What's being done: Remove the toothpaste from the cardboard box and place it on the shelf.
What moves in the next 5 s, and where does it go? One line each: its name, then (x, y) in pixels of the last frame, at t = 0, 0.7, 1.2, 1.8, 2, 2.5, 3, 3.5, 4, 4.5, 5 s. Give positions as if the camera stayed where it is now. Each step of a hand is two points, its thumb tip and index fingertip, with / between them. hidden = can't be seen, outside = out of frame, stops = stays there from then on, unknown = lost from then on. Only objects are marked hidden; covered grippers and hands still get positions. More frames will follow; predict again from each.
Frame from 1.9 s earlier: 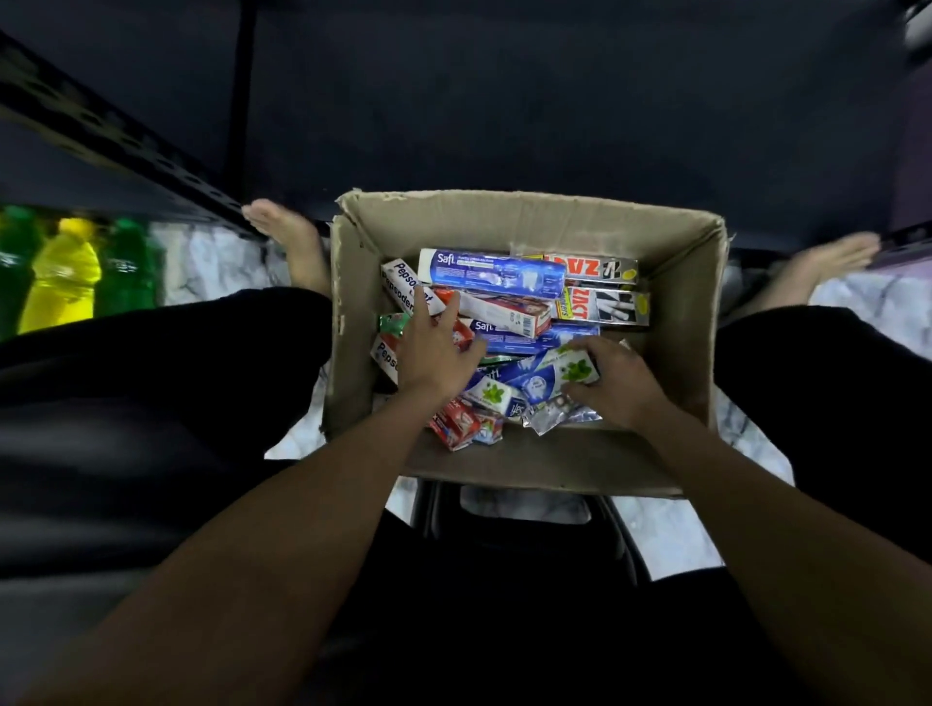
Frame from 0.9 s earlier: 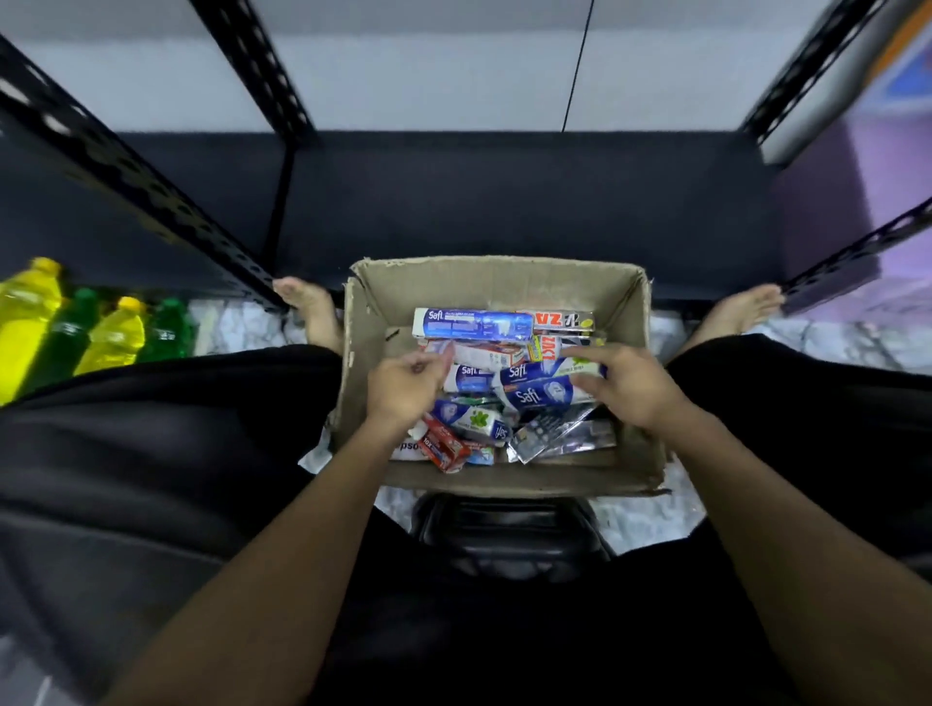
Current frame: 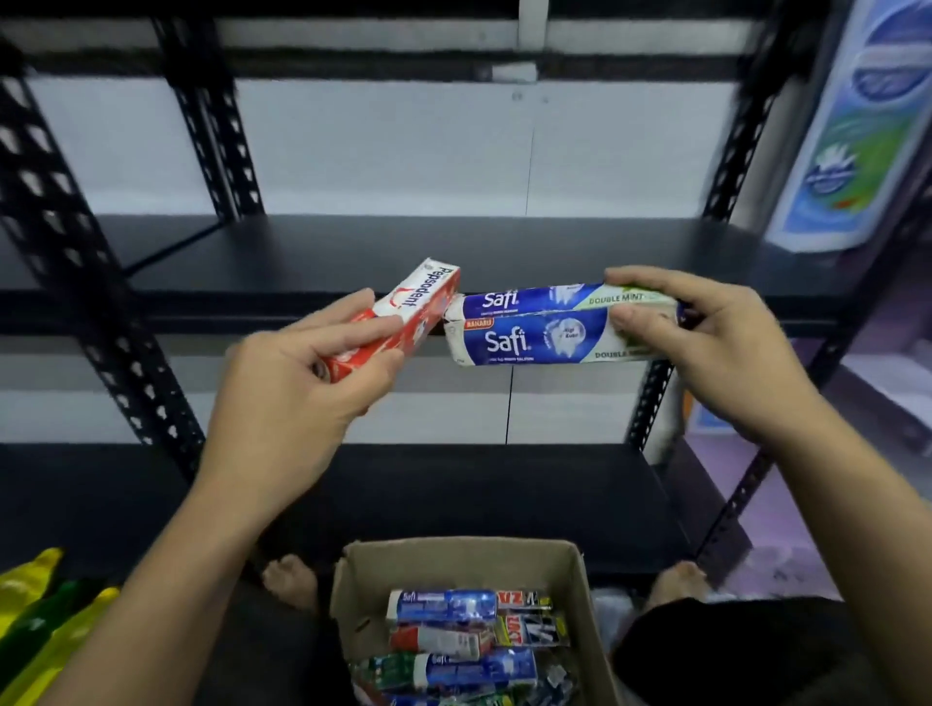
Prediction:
red and white Pepsodent toothpaste box: (396, 316) (426, 234) (421, 213) (417, 214) (418, 213) (406, 217) stops
blue and green Safi mint toothpaste box: (561, 325) (529, 244) (555, 219) (567, 224) (569, 222) (580, 225) stops
blue and green Safi mint toothpaste box with open flap: (447, 698) (447, 698) (447, 698) (447, 698) (447, 698) (447, 698) (447, 698) (447, 698) (461, 705) (464, 700) (446, 659)
left hand: (398, 358)/(402, 322) (429, 264)/(432, 233) (402, 236)/(410, 212) (395, 231)/(397, 216) (400, 230)/(395, 212) (478, 257)/(468, 230) (470, 437)/(467, 413) (446, 657)/(438, 639) outside/(465, 676) outside/(479, 680) (449, 683)/(455, 644)
right hand: (619, 309)/(610, 279) (556, 265)/(573, 218) (588, 232)/(606, 203) (608, 232)/(612, 216) (608, 225)/(614, 204) (546, 257)/(548, 237) (501, 452)/(502, 429) (508, 678)/(509, 658) outside/(540, 666) outside/(545, 678) outside/(537, 675)

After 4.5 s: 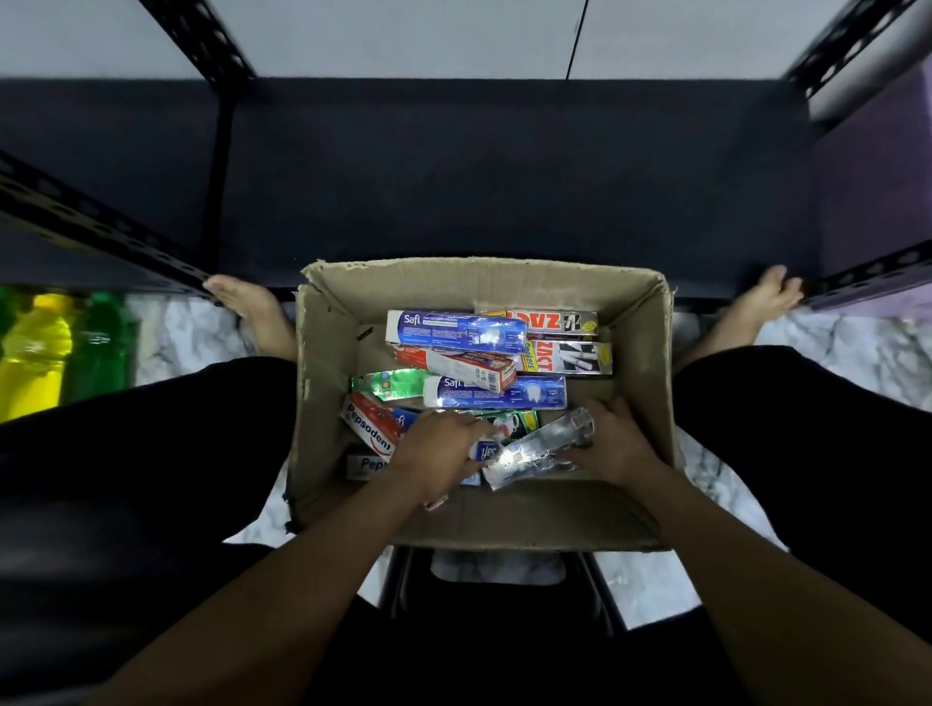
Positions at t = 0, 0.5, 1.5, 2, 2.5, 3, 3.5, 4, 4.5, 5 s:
blue and green Safi mint toothpaste box with open flap: (481, 448) (457, 429) hidden hidden hidden hidden hidden hidden hidden hidden
black and silver Zact toothpaste box: (539, 447) (536, 479) hidden hidden hidden hidden hidden hidden hidden hidden
left hand: (484, 457)/(499, 421) (462, 437)/(471, 394) unknown

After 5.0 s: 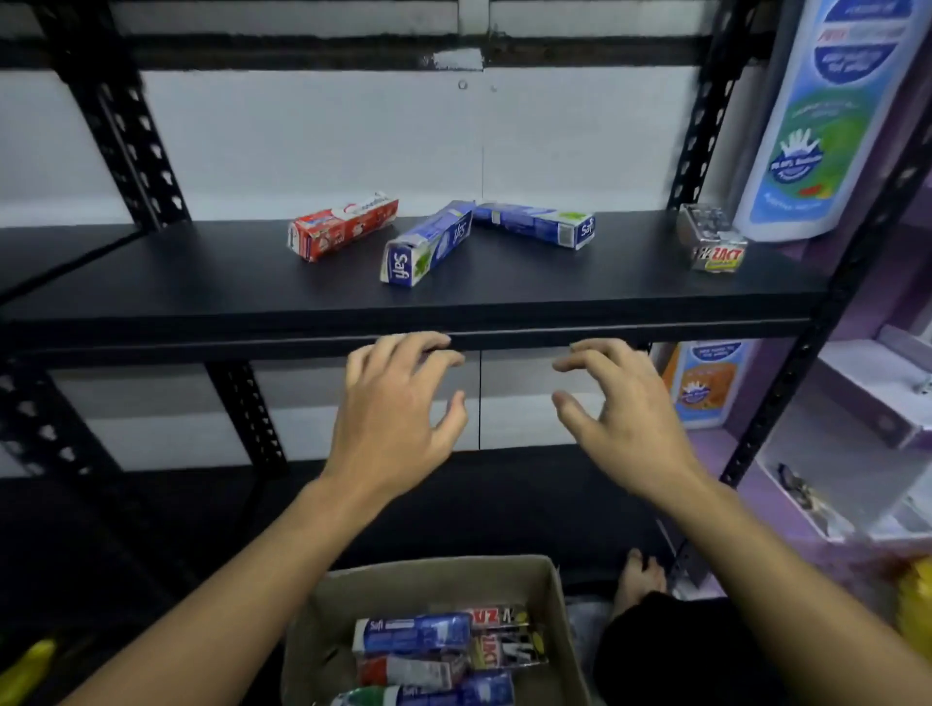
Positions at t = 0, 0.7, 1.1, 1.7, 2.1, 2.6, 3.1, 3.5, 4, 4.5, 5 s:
red and white Pepsodent toothpaste box: outside outside outside outside outside outside (378, 603) (266, 479) (65, 242) (117, 263) (139, 239)
black and yellow Zact Smokers toothpaste box: (508, 649) (508, 649) (508, 649) (504, 672) (496, 686) (491, 670) (489, 572) (457, 409) (348, 229) (244, 254) (237, 230)
left hand: (458, 394)/(455, 359) (407, 699)/(407, 671) outside/(356, 701) outside outside outside/(399, 696) (380, 591)/(384, 562) (254, 463)/(269, 415) (27, 219)/(5, 176) (99, 289)/(78, 263) (129, 261)/(105, 240)
right hand: (559, 397)/(558, 369) (493, 685)/(488, 654) outside/(515, 681) (526, 674)/(534, 662) (521, 699)/(524, 679) (500, 651)/(494, 645) (508, 547)/(506, 530) (494, 366)/(495, 347) (404, 172)/(407, 168) (222, 279)/(257, 248) (239, 258)/(257, 225)

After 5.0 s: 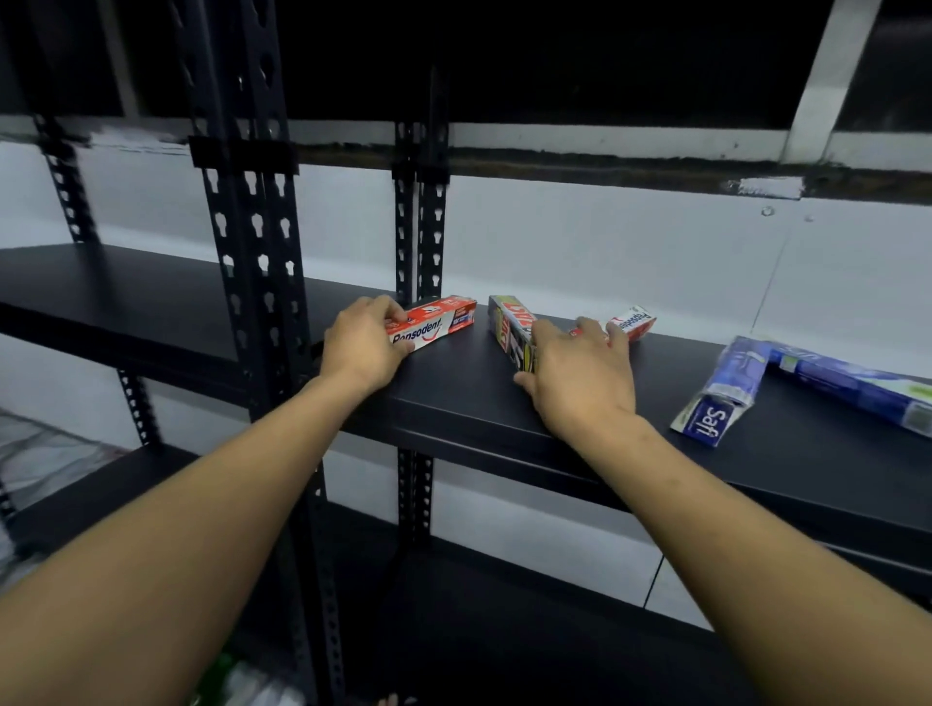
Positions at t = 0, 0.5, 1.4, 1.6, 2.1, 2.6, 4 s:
left hand: (415, 342)/(404, 320) (420, 343)/(406, 314) (559, 620)/(554, 570) outside/(564, 694) outside outside outside
right hand: (519, 366)/(542, 335) (532, 360)/(542, 335) (624, 638)/(618, 586) outside/(628, 700) outside outside outside

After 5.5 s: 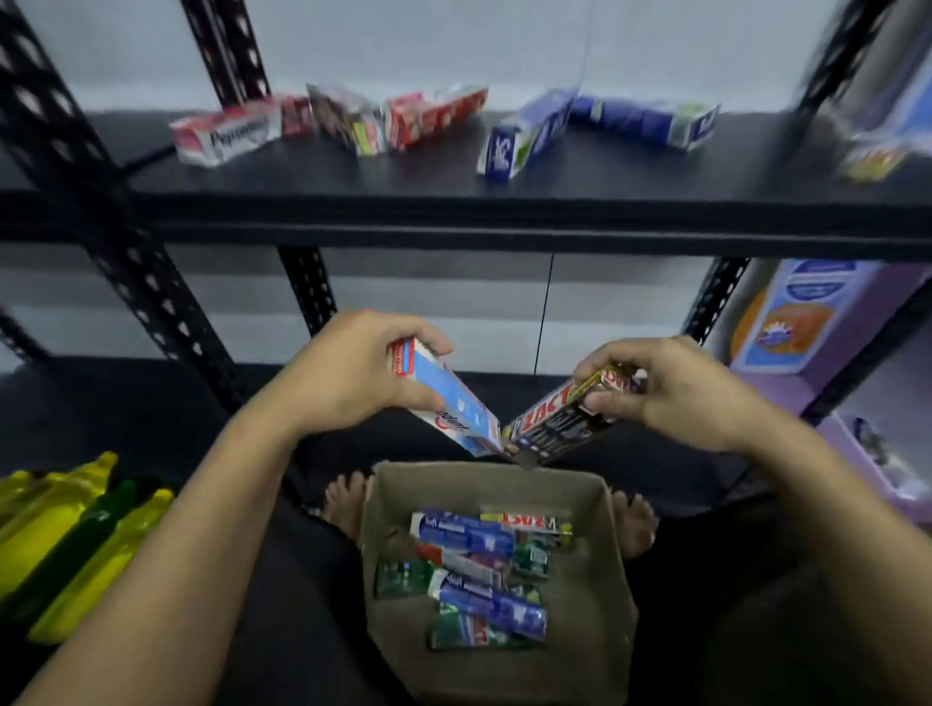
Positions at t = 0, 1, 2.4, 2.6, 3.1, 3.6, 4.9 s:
white and light blue Pepsodent toothpaste box: (449, 397) (438, 146) (499, 154) stops
black and silver Zact toothpaste box: (571, 412) (630, 155) (616, 131) stops
left hand: (439, 408)/(444, 359) (443, 193)/(430, 104) (553, 184)/(507, 109) (542, 201)/(516, 127) (492, 426)/(495, 391) (472, 587)/(471, 559) (460, 602)/(456, 582)
right hand: (588, 407)/(579, 382) (667, 225)/(666, 199) (644, 157)/(642, 113) (633, 182)/(626, 144) (545, 404)/(533, 377) (541, 571)/(527, 551) (481, 564)/(489, 551)

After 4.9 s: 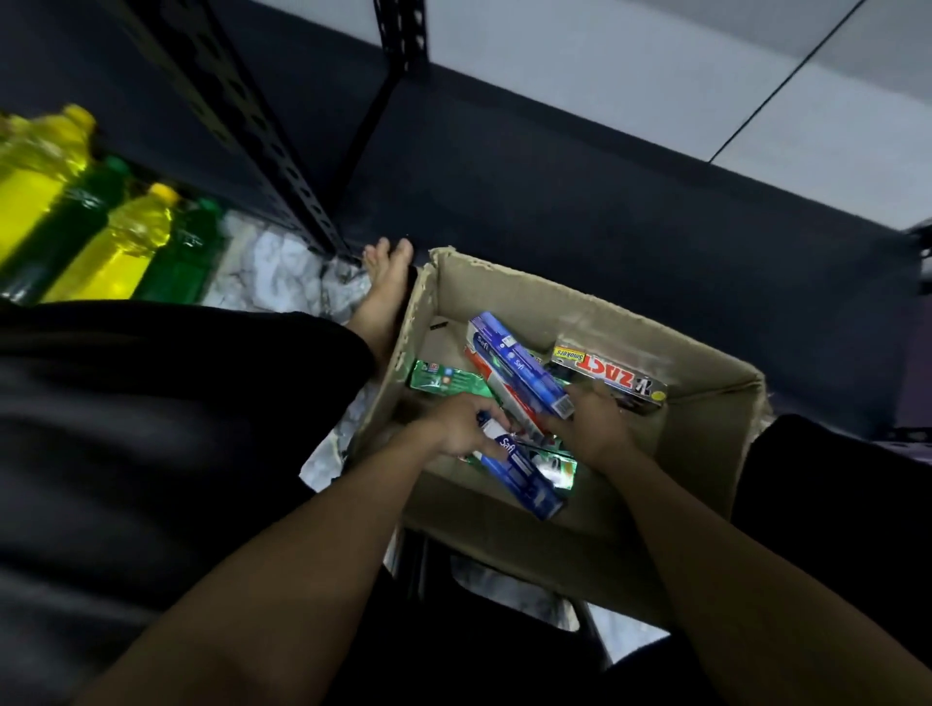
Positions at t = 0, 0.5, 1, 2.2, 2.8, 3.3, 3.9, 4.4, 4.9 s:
shiny blue Safi toothpaste box: (518, 466) (551, 457) hidden hidden hidden hidden hidden hidden hidden
shiny blue Safi toothpaste box: (521, 365) (662, 404) hidden hidden hidden hidden hidden hidden hidden
left hand: (507, 458)/(508, 431) (539, 429)/(551, 395) unknown
right hand: (542, 418)/(556, 402) (680, 404)/(665, 352) unknown

